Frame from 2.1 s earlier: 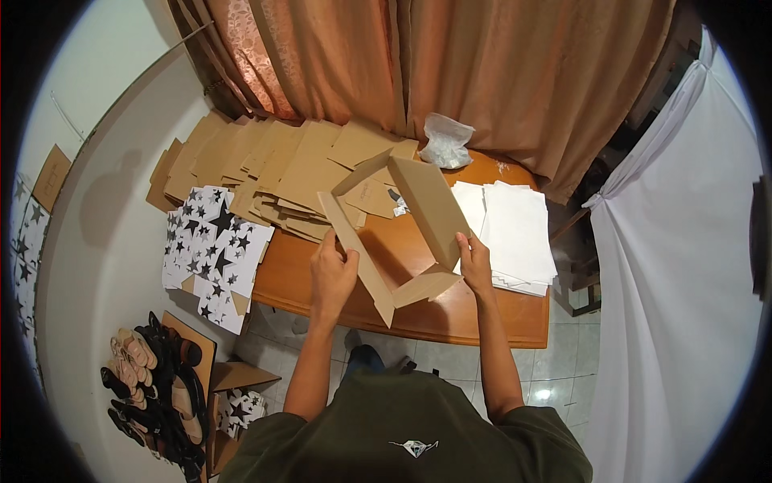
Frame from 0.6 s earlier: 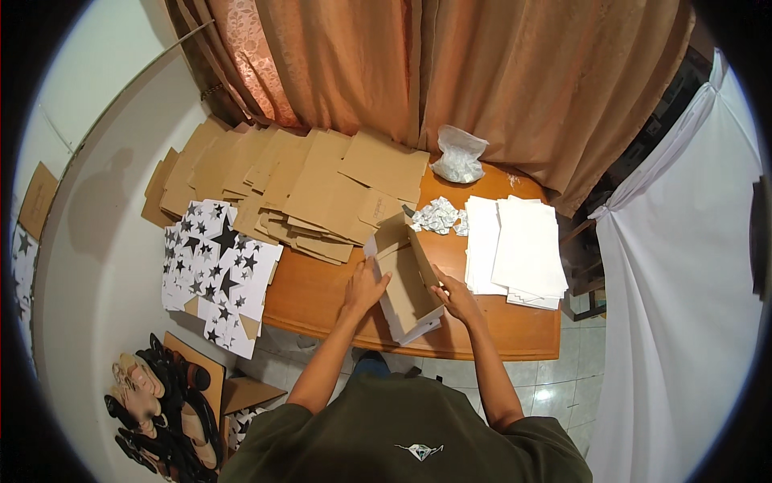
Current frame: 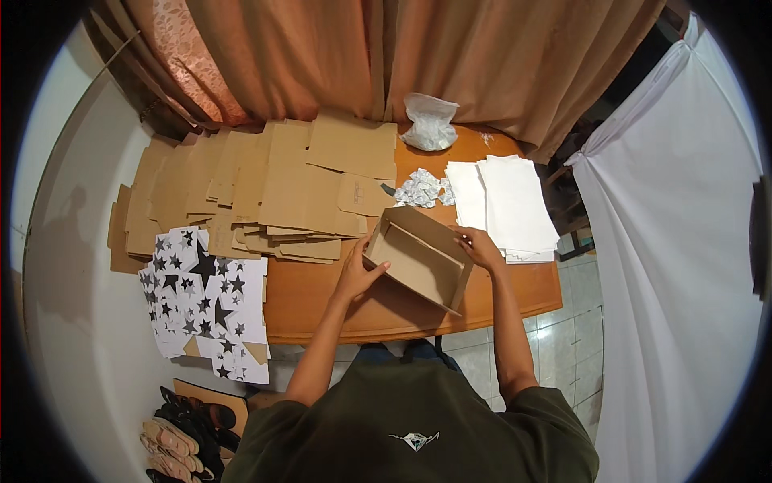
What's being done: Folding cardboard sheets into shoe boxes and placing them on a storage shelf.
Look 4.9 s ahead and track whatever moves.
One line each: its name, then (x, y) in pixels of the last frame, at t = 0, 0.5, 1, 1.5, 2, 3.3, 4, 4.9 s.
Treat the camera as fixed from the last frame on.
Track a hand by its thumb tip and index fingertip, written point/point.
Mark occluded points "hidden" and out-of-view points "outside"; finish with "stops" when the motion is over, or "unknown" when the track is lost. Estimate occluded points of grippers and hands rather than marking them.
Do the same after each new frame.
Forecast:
left hand: (388, 265)/(368, 234) (393, 261)/(359, 239) (376, 263)/(366, 251) (354, 261)/(342, 248) (445, 286)/(422, 227) (431, 282)/(426, 265) (439, 293)/(439, 260) (437, 292)/(437, 260)
right hand: (456, 240)/(449, 229) (475, 238)/(490, 216) (459, 241)/(464, 221) (473, 229)/(469, 216) (481, 230)/(476, 223) (463, 256)/(462, 226) (449, 261)/(447, 228) (444, 264)/(448, 236)

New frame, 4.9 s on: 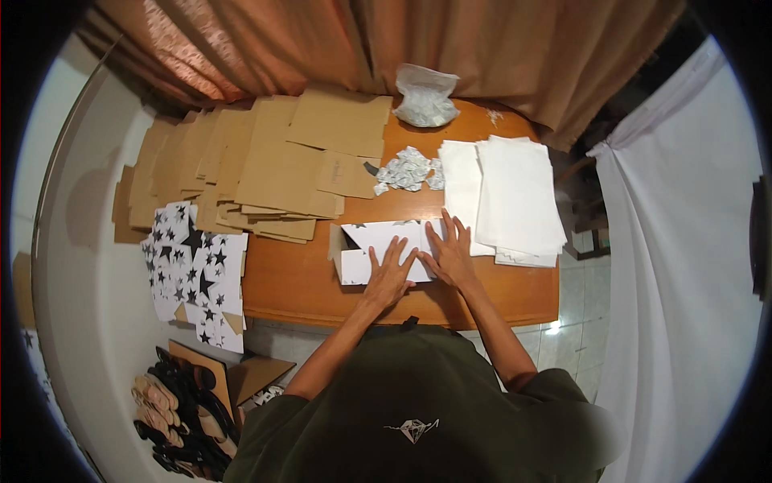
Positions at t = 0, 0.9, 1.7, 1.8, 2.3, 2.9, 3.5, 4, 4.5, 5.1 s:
star-patterned cardboard shoe box: (391, 252) (395, 252) (401, 253) (397, 252) (401, 254) (400, 252) (400, 254) (396, 206) (392, 230) (388, 241)
left hand: (411, 285)/(414, 249) (365, 244)/(364, 225) (376, 248)/(378, 237) (374, 246)/(374, 236) (373, 245)/(375, 236) (375, 248)/(374, 225) (350, 247)/(344, 245) (315, 247)/(311, 230) (353, 275)/(330, 248) (351, 273)/(337, 260)
right hand: (421, 255)/(429, 225) (415, 265)/(416, 236) (384, 277)/(384, 252) (382, 277)/(383, 253) (383, 278)/(382, 255) (383, 277)/(383, 251) (429, 244)/(455, 219) (486, 209)/(478, 198) (441, 267)/(455, 228) (428, 269)/(442, 240)

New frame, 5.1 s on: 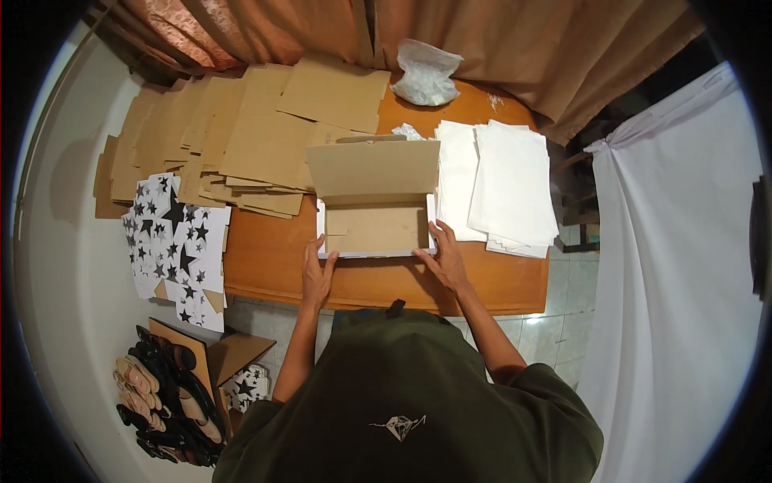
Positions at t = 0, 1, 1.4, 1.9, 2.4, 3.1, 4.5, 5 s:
star-patterned cardboard shoe box: (376, 220) (393, 228) (365, 167) stops
white tissue paper sheet: (513, 184) (513, 184) (513, 184) (513, 184) (510, 184) (515, 186) (389, 262) (380, 223)
left hand: (336, 252)/(322, 238) (335, 242)/(318, 224) (414, 266)/(413, 242) (479, 249)/(469, 229) (471, 201)/(455, 186) (488, 193)/(486, 188) (306, 228)/(302, 225) (313, 188)/(305, 182)
right hand: (417, 251)/(433, 222) (428, 254)/(452, 226) (468, 292)/(495, 269) (512, 267)/(527, 251) (515, 221)/(525, 206) (525, 207)/(546, 181) (452, 223)/(459, 213) (440, 205)/(452, 195)

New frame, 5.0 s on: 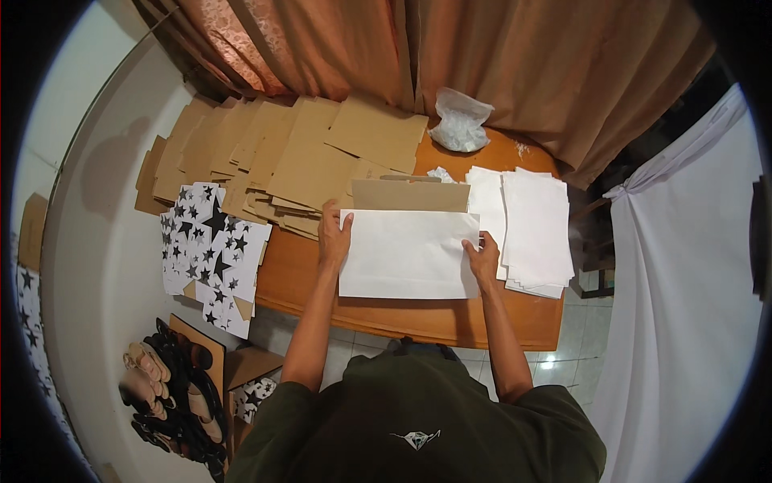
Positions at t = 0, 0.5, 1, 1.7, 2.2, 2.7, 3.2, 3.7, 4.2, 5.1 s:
star-patterned cardboard shoe box: (410, 199) (410, 199) (410, 199) (410, 199) (410, 199) (410, 199) (410, 199) (397, 229) (402, 239) (403, 241)
left hand: (352, 216)/(345, 210) (388, 274)/(390, 251) (393, 271)/(396, 247) (392, 273)/(392, 252) (385, 274)/(403, 244) (386, 281)/(403, 242) (401, 242)/(400, 228) (392, 203)/(393, 188) (390, 269)/(391, 252) (387, 275)/(395, 266)
right hand: (464, 242)/(476, 234) (425, 268)/(421, 257) (419, 269)/(419, 247) (424, 264)/(420, 262) (427, 267)/(418, 245) (426, 267)/(420, 243) (426, 259)/(425, 240) (433, 209)/(435, 195) (414, 277)/(417, 266) (413, 287)/(414, 270)

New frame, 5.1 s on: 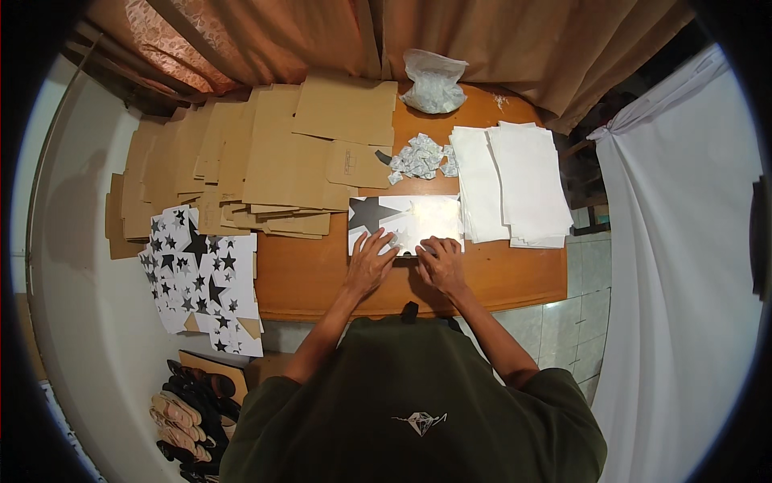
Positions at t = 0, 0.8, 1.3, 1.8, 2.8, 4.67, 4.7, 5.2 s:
star-patterned cardboard shoe box: (405, 226) (405, 226) (406, 225) (405, 226) (410, 223) outside outside hidden
left hand: (391, 259)/(397, 248) (398, 259)/(399, 254) (399, 260)/(400, 253) (398, 261)/(400, 254) (403, 248)/(386, 229) outside outside unknown
right hand: (420, 265)/(418, 248) (420, 262)/(414, 250) (420, 264)/(414, 254) (420, 264)/(415, 254) (450, 225)/(457, 202) outside outside unknown

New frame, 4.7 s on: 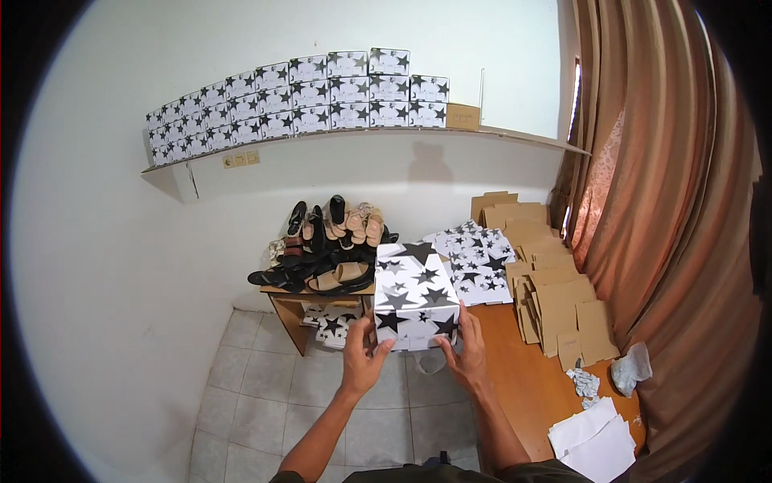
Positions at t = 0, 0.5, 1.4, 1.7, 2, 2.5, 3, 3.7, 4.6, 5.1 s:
star-patterned cardboard shoe box: (415, 296) (445, 175) (452, 53) (443, 55) (437, 56) (432, 62) (432, 62) (434, 66) hidden hidden
left hand: (393, 342)/(374, 316) (411, 213)/(391, 178) (436, 67)/(430, 44) (429, 68)/(424, 47) (424, 69)/(420, 50) (421, 74)/(417, 60) unknown
right hand: (439, 337)/(464, 302) (449, 227)/(485, 188) (453, 68)/(475, 48) (444, 67)/(463, 50) (439, 67)/(456, 50) (436, 72)/(449, 59) (434, 81)/(445, 65) (449, 115)/(466, 96) (523, 292)/(542, 289) (526, 366)/(544, 363)

